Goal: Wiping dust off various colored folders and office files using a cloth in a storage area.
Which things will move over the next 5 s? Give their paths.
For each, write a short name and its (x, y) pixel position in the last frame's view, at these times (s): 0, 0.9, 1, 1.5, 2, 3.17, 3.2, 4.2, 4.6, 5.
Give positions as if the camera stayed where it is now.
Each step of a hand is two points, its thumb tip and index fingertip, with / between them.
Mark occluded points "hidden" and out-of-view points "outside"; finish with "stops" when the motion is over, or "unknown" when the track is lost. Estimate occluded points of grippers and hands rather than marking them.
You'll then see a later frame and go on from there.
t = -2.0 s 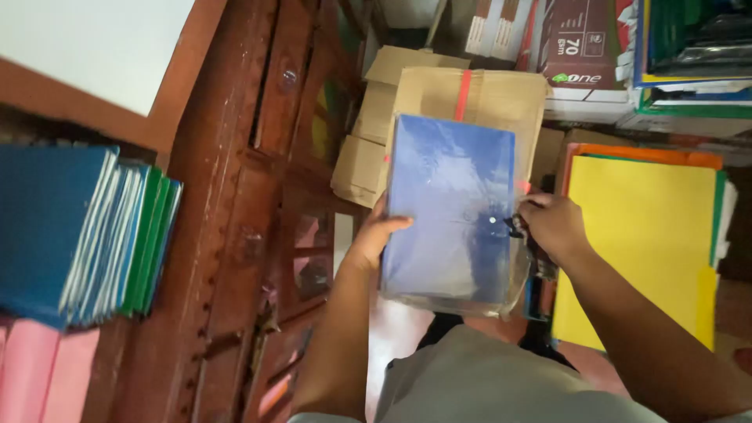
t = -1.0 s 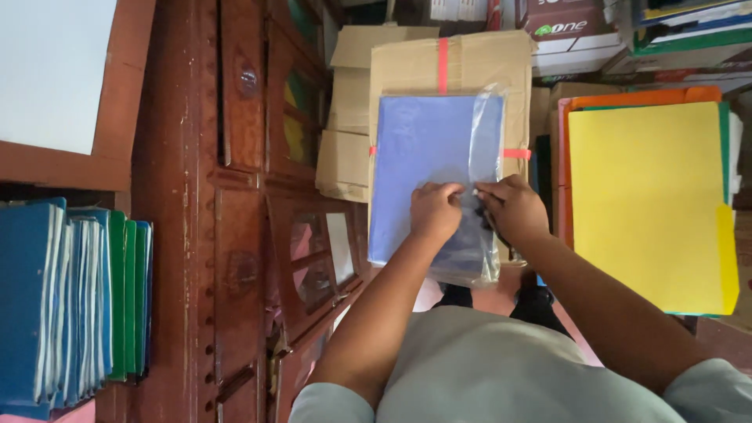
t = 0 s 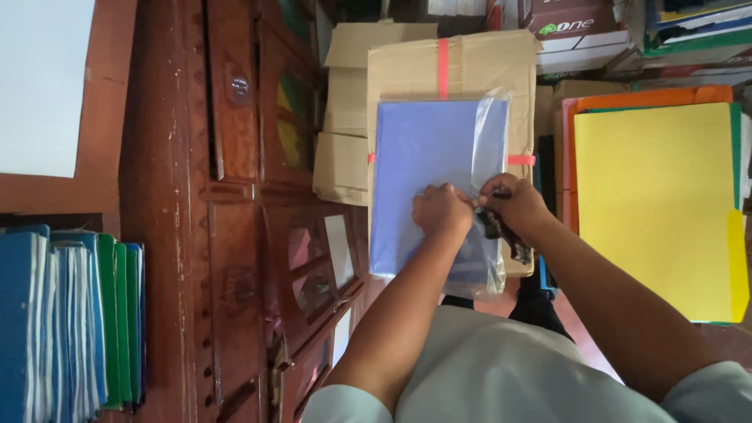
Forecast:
blue folder in clear plastic envelope: (439, 192) (440, 188) (442, 190) (459, 148) stops
dark patterned cloth: (502, 229) (503, 244) (505, 242) (533, 203) (724, 230) (690, 233) (688, 233) (617, 155) (649, 142) (687, 255)
left hand: (460, 199)/(462, 203) (385, 218)/(379, 220) (385, 215)/(384, 223) (401, 198)/(386, 183) (535, 195)/(550, 158) (645, 292)/(626, 245) (644, 291)/(625, 245) (629, 272)/(626, 239) (634, 291)/(623, 239) (599, 260)/(603, 233)
right hand: (477, 201)/(481, 192) (495, 210)/(501, 204) (506, 208)/(499, 208) (549, 172)/(530, 175) outside/(742, 188) (663, 262)/(648, 235) (660, 264)/(646, 236) (587, 179)/(569, 159) (614, 159)/(610, 129) (657, 276)/(650, 247)

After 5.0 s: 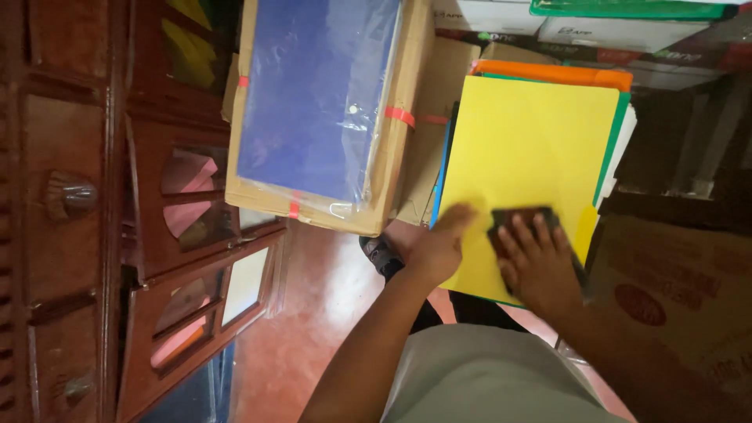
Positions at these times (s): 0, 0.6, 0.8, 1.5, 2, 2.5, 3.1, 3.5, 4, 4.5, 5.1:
dark patterned cloth: (531, 244) (514, 251) (556, 206) (600, 105) (584, 220) (585, 294) (601, 331) (690, 308) (500, 260) (596, 188) (497, 276)
yellow folder: (524, 188) (524, 188) (524, 188) (524, 188) (524, 188) (524, 185) (571, 209) (638, 202) (567, 211) (564, 210) (569, 206)
left hand: (457, 236)/(470, 210) (464, 249)/(438, 203) (473, 247)/(443, 204) (480, 251)/(443, 205) (481, 251)/(447, 205) (514, 297)/(533, 256) (571, 317)/(631, 299) (536, 253)/(545, 210) (469, 289)/(463, 240) (455, 276)/(458, 239) (464, 243)/(483, 210)
right hand: (501, 261)/(500, 230) (487, 273)/(472, 253) (527, 223)/(525, 196) (558, 118)/(567, 84) (544, 231)/(554, 198) (585, 296)/(596, 267) (646, 312)/(666, 295) (720, 315)/outside (488, 273)/(491, 237) (554, 185)/(582, 157) (454, 288)/(448, 261)

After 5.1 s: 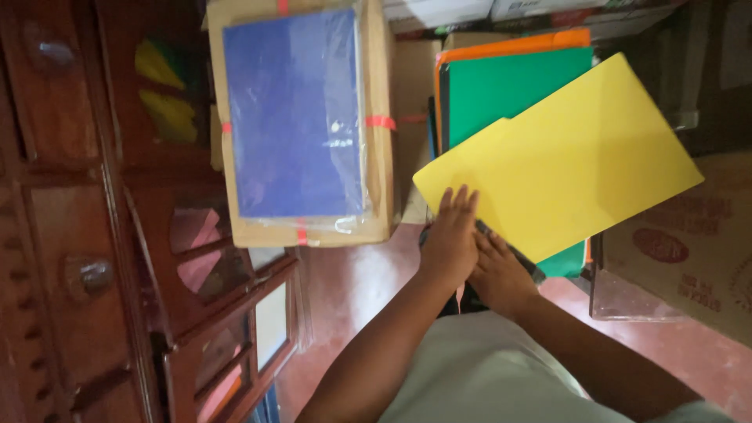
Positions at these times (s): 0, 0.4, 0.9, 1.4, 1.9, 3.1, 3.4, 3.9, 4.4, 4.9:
dark patterned cloth: (508, 251) (551, 188) (542, 153) (462, 139) (578, 122) hidden hidden outside (567, 358) (409, 252)
yellow folder: (557, 167) (523, 171) (518, 176) (516, 178) (511, 180) (541, 201) (558, 206) (593, 234) (460, 217) (324, 128)
left hand: (467, 228)/(476, 192) (485, 248)/(486, 224) (477, 245)/(479, 210) (475, 238)/(475, 211) (472, 237)/(475, 209) (472, 244)/(463, 232) (529, 292)/(535, 279) (503, 336)/(482, 301) (393, 326)/(367, 284) (278, 208)/(254, 183)
right hand: (469, 274)/(457, 249) (527, 210)/(532, 179) (511, 163)/(523, 129) (434, 141)/(428, 111) (550, 136)/(569, 103) (522, 334)/(530, 279) (596, 334)/(593, 300) outside/(692, 402) (587, 325)/(571, 302) (414, 221)/(416, 216)

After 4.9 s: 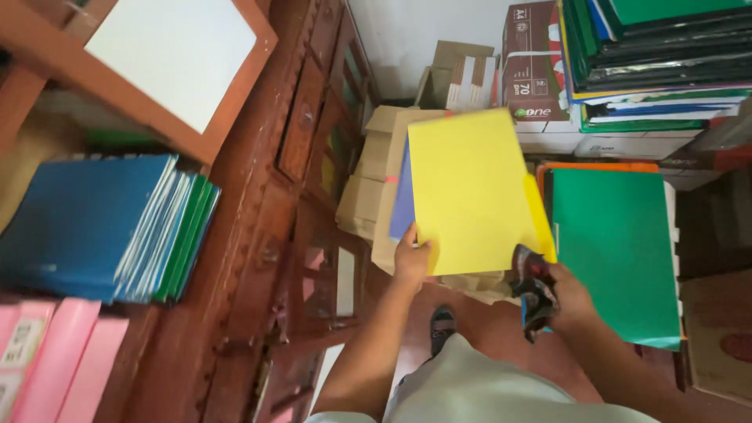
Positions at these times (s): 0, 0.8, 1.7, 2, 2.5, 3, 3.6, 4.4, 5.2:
dark patterned cloth: (533, 291) (501, 275) (596, 297) (667, 324) (732, 272) (653, 270) (650, 273) (640, 176) (649, 178)
yellow folder: (475, 194) (456, 175) (468, 179) stops
left hand: (429, 240)/(413, 221) (413, 231)/(400, 207) (484, 204)/(473, 167) (549, 211)/(553, 168) (600, 282)/(589, 241) (591, 305)/(570, 262) (604, 316)/(583, 268) (595, 292)/(579, 270) (595, 302)/(585, 277)
right hand: (545, 264)/(540, 265) (503, 246)/(512, 247) (605, 268)/(589, 289) (704, 303)/(675, 305) (725, 291)/(751, 257) (668, 294)/(656, 273) (632, 285)/(619, 266) (608, 176)/(619, 157) (621, 189)/(622, 168)

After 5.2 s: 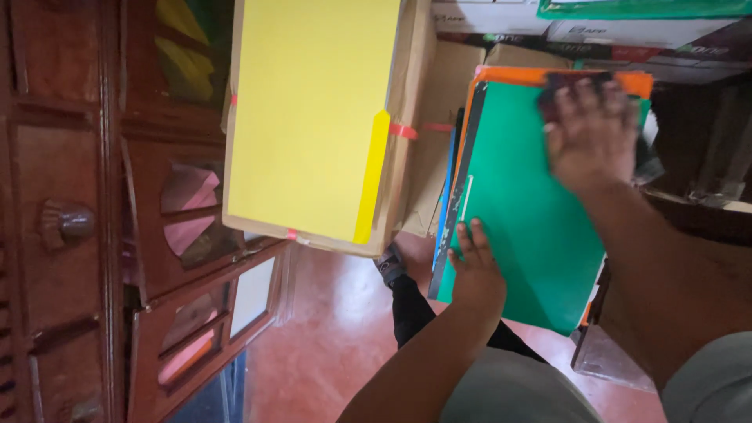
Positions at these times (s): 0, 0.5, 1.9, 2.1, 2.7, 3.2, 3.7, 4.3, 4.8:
dark patterned cloth: (591, 118) (488, 191) (531, 181) (534, 144) (550, 141) (513, 179) (492, 280) (578, 250) (613, 263)
green folder with black spine: (538, 202) (538, 202) (538, 202) (538, 202) (538, 202) (538, 202) (538, 202) (538, 202) (530, 218)
left hand: (483, 273)/(480, 244) (472, 280)/(468, 244) (488, 243)/(477, 215) (485, 245)/(474, 217) (490, 242)/(476, 214) (491, 268)/(471, 223) (429, 260)/(435, 248) (461, 254)/(442, 244) (494, 252)/(465, 263)
right hand: (548, 132)/(562, 96) (458, 210)/(452, 178) (497, 194)/(498, 161) (497, 164)/(494, 134) (512, 149)/(515, 115) (480, 201)/(473, 170) (464, 301)/(448, 278) (548, 266)/(559, 236) (600, 278)/(605, 252)

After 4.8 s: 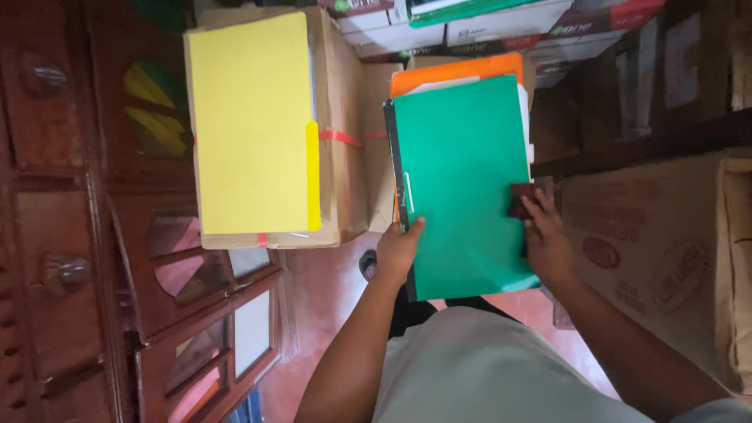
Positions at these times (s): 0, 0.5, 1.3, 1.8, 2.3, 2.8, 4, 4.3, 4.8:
dark patterned cloth: (531, 207) (567, 250) (556, 278) (546, 278) (496, 246) (379, 224) (339, 179) (343, 180) (334, 178)
green folder with black spine: (463, 188) (471, 191) (460, 217) (444, 211) (381, 195) (285, 169) (253, 127) (272, 130) (263, 128)
left hand: (429, 220)/(413, 238) (424, 214)/(407, 225) (410, 223)/(387, 217) (386, 227)/(364, 220) (318, 234)/(304, 224) (233, 193)/(230, 189) (199, 154)/(197, 155) (237, 162)/(220, 156) (235, 164)/(203, 144)
right hand: (526, 223)/(522, 199) (568, 215)/(559, 211) (523, 249)/(526, 242) (505, 262)/(510, 218) (460, 237)/(462, 192) (339, 213)/(350, 173) (315, 164)/(334, 138) (317, 161)/(339, 141) (309, 162)/(328, 143)

